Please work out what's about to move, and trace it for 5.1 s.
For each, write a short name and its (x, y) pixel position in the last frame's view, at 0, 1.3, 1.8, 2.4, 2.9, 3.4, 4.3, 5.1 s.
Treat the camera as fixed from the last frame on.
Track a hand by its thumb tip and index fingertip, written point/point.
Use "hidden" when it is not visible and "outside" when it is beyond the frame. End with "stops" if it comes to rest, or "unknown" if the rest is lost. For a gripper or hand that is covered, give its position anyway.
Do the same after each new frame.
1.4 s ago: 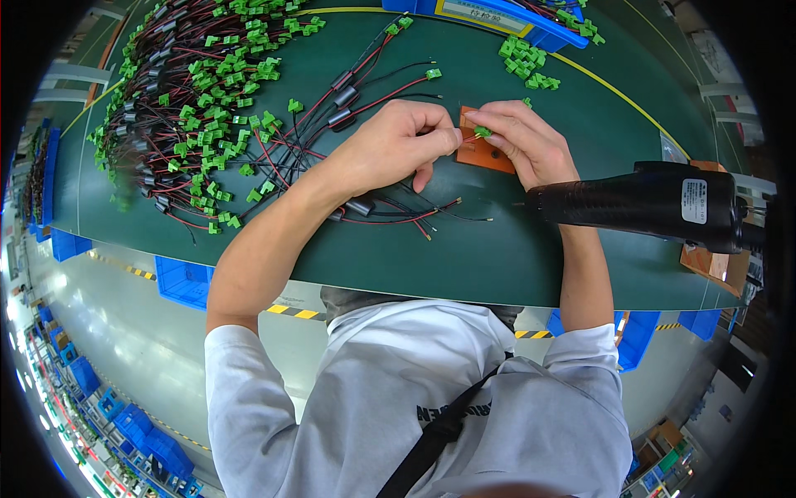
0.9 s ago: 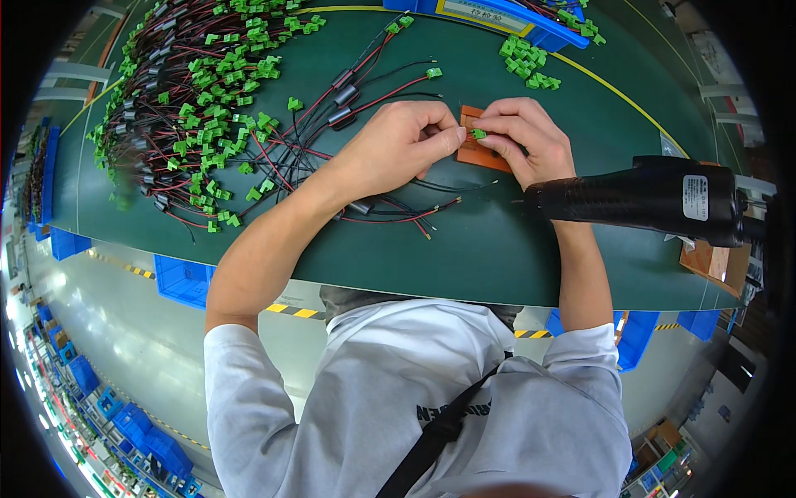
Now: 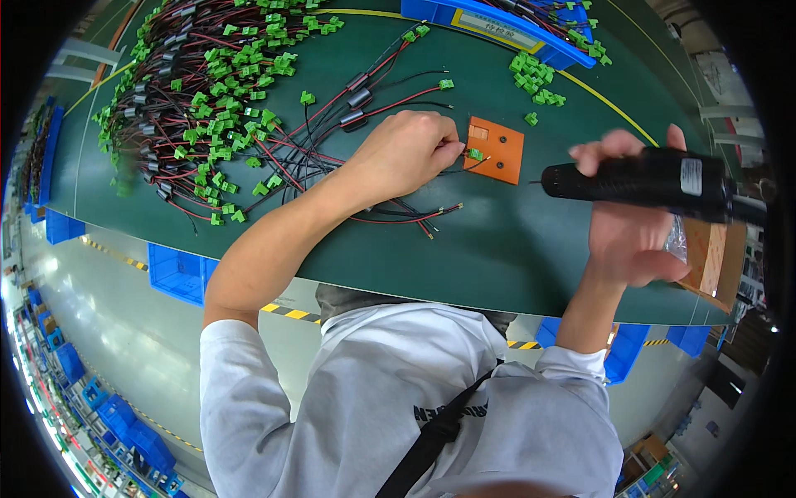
black electric screwdriver: (641, 182) (593, 115) (596, 109) (589, 105) (656, 124) (639, 224) stops
red-black cable with ferrite core: (404, 168) hidden (411, 174) (412, 174) (394, 115) (402, 103) stops
red-black cable with ferrite core: hidden hidden hidden hidden (348, 173) (368, 189) (401, 154) (410, 163)
green terminal connector: (475, 154) hidden (474, 153) (474, 154) (450, 36) (446, 47) stops
green terminal connector: hidden hidden hidden hidden hidden (536, 96) (493, 139) (491, 147)
right hand: (644, 203)/(647, 108) (545, 85)/(546, 73) (557, 79)/(562, 58) (540, 75)/(543, 73) (666, 99)/(652, 62) (546, 103)/(547, 96) (498, 152)/(486, 132) (491, 154)/(485, 134)

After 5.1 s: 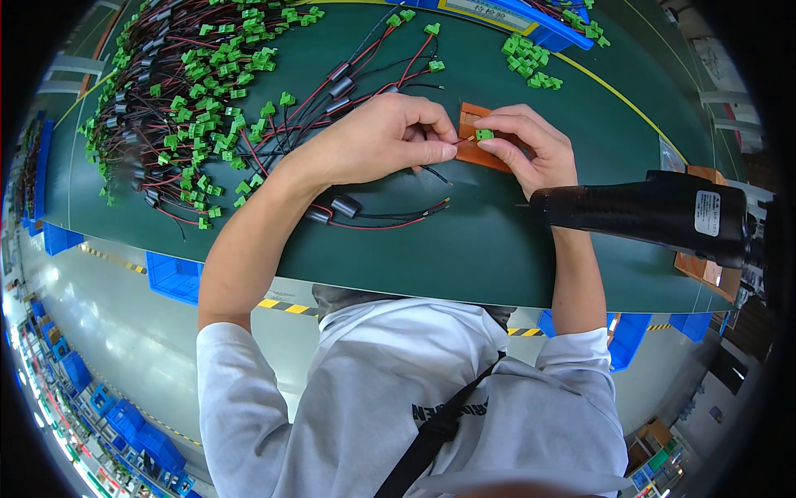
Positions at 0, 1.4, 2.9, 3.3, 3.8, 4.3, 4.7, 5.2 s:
black electric screwdriver: (644, 213) (644, 213) (644, 213) (637, 134) (595, 112) (584, 96) (596, 98) (562, 70)
green terminal connector: (484, 134) (478, 138) (471, 142) (468, 142) (466, 141) stops
left hand: (455, 151)/(449, 149) (452, 149)/(442, 154) (445, 139)/(438, 133) stops
right hand: (484, 142)/(478, 121) (481, 146)/(478, 125) (569, 129)/(552, 94) (607, 101)/(623, 54) (571, 77)/(570, 49) (539, 70)/(541, 55) (557, 68)/(558, 39) (500, 58)/(509, 55)

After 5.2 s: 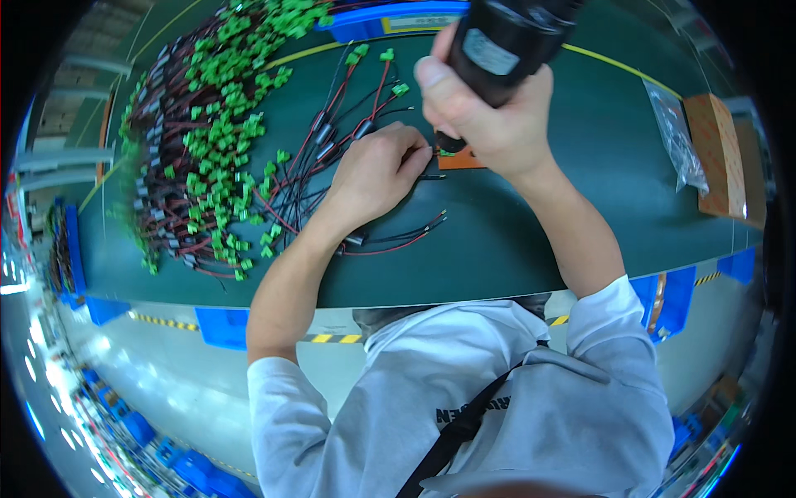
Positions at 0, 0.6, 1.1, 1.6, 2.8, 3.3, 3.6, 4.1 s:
black electric screwdriver: (495, 56) (516, 42) (629, 141) stops
red-black cable with ferrite core: (386, 177) (347, 180) (338, 148) stops
red-black cable with ferrite core: (354, 239) (354, 239) (354, 239) (365, 192) (382, 181) (388, 184) stops
green terminal connector: (444, 151) (439, 155) (417, 93) stops
green terminal connector: hidden hidden hidden (488, 66) (465, 124) (459, 132) stops
left hand: (429, 154)/(421, 153) (356, 184)/(357, 169) (349, 167)/(345, 149) (390, 186)/(393, 176) (425, 153)/(422, 156) (431, 156)/(428, 161) stops
right hand: (424, 74)/(432, 68) outside (512, 63)/(513, 57) (498, 51)/(494, 52) (464, 137)/(448, 113) (462, 147)/(449, 124) stops

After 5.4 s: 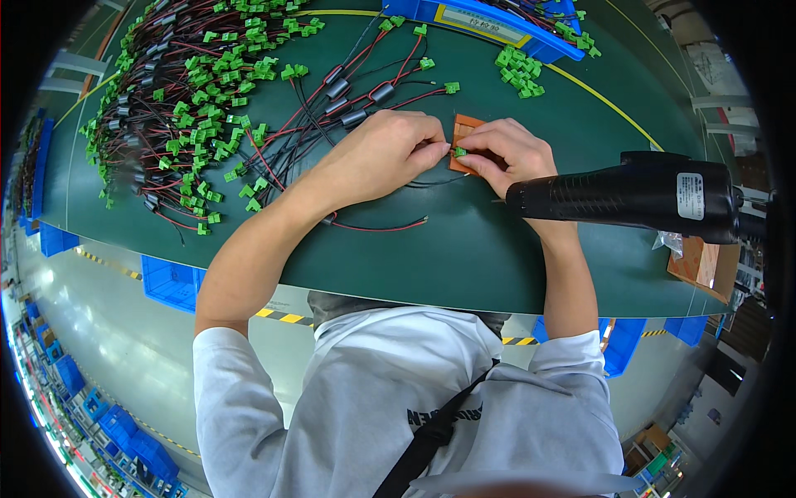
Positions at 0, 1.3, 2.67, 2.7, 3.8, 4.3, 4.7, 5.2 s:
black electric screwdriver: (628, 195) (609, 128) (582, 123) (582, 125) (589, 106) (649, 98) (636, 210) (636, 210)
red-black cable with ferrite core: (404, 179) (410, 179) (411, 183) (412, 183) (394, 164) (348, 87) (363, 77) (363, 77)
red-black cable with ferrite core: (328, 218) (328, 218) (328, 218) (328, 218) (328, 218) (328, 218) (343, 218) (403, 148)
green terminal connector: (460, 152) (463, 153) (466, 155) (465, 155) (462, 154) (387, 24) stops
green terminal connector: hidden hidden hidden hidden hidden hidden (524, 89) (502, 128)
left hand: (445, 149)/(436, 145) (443, 150)/(436, 146) (445, 150)/(436, 146) (445, 151)/(434, 147) (423, 163)/(426, 152) (358, 102)/(357, 86) (368, 220)/(380, 203) (439, 154)/(445, 146)
right hand: (468, 158)/(468, 141) (570, 92)/(586, 60) (546, 87)/(554, 70) (549, 87)/(556, 68) (560, 72)/(564, 55) (675, 66)/(631, 30) (526, 93)/(532, 85) (504, 133)/(493, 120)

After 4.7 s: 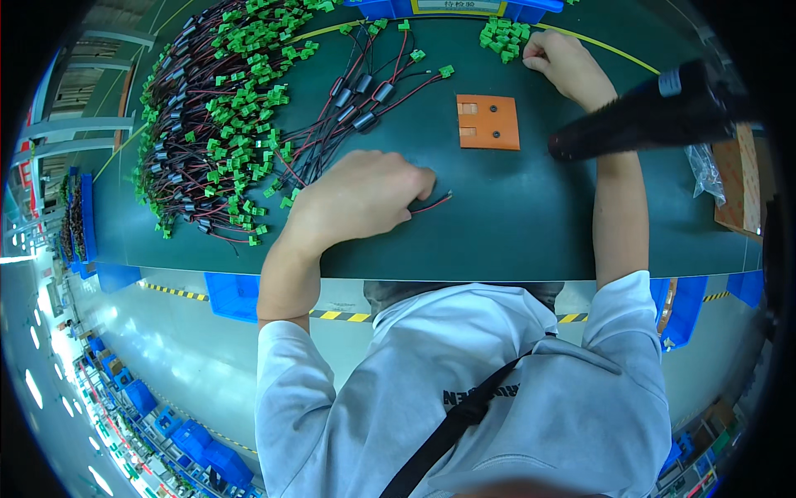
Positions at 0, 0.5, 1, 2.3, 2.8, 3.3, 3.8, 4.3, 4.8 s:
red-black cable with ferrite core: (367, 212) (400, 140) (402, 134) (405, 163) (405, 165) (409, 153) stops
green terminal connector: (525, 57) (500, 100) (492, 126) (484, 117) (482, 118) (483, 110) (484, 109) (481, 113) (478, 116)
left hand: (398, 211)/(406, 194) (448, 138)/(453, 129) (454, 133)/(455, 134) (459, 132)/(456, 141) (460, 139)/(459, 140) (458, 132)/(459, 139) (458, 131)/(456, 141) stops
right hand: (528, 60)/(532, 51) (502, 104)/(489, 94) (491, 126)/(478, 115) (488, 127)/(474, 108) (485, 129)/(472, 109) (488, 118)/(477, 97) (490, 118)/(478, 100) (490, 118)/(478, 102) (487, 122)/(475, 106)

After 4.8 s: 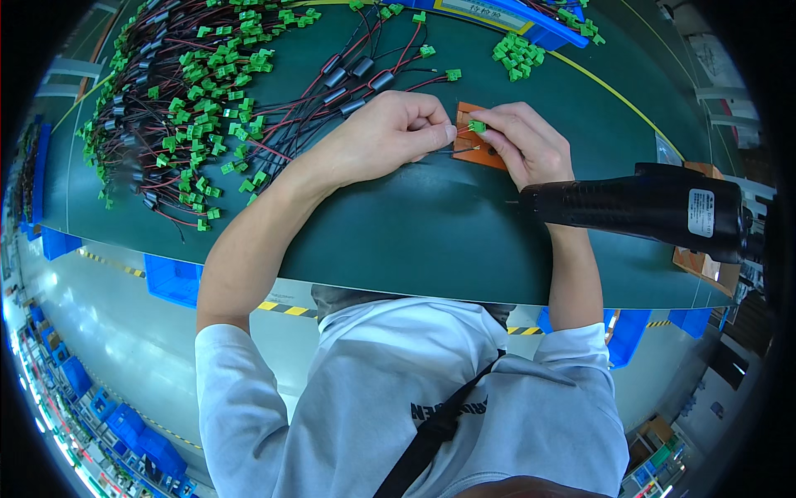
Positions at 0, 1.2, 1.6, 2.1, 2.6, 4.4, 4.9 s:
black electric screwdriver: (637, 208) (646, 163) (605, 125) (569, 109) (562, 96) (669, 81) (664, 76)
red-black cable with ferrite core: (410, 149) (405, 156) (404, 157) (410, 155) (410, 156) (366, 150) (388, 137)
green terminal connector: (476, 126) (465, 141) (465, 141) (466, 141) (466, 141) (456, 122) (458, 92)
left hand: (455, 134)/(444, 144) (446, 137)/(437, 134) (446, 137)/(438, 133) (447, 136)/(437, 133) (447, 135)/(437, 135) (390, 150)/(382, 134) (409, 143)/(422, 126)
right hand: (484, 134)/(476, 116) (672, 186)/(660, 95) (606, 103)/(606, 54) (570, 78)/(576, 56) (539, 60)/(544, 69) (645, 36)/(689, 35) unknown

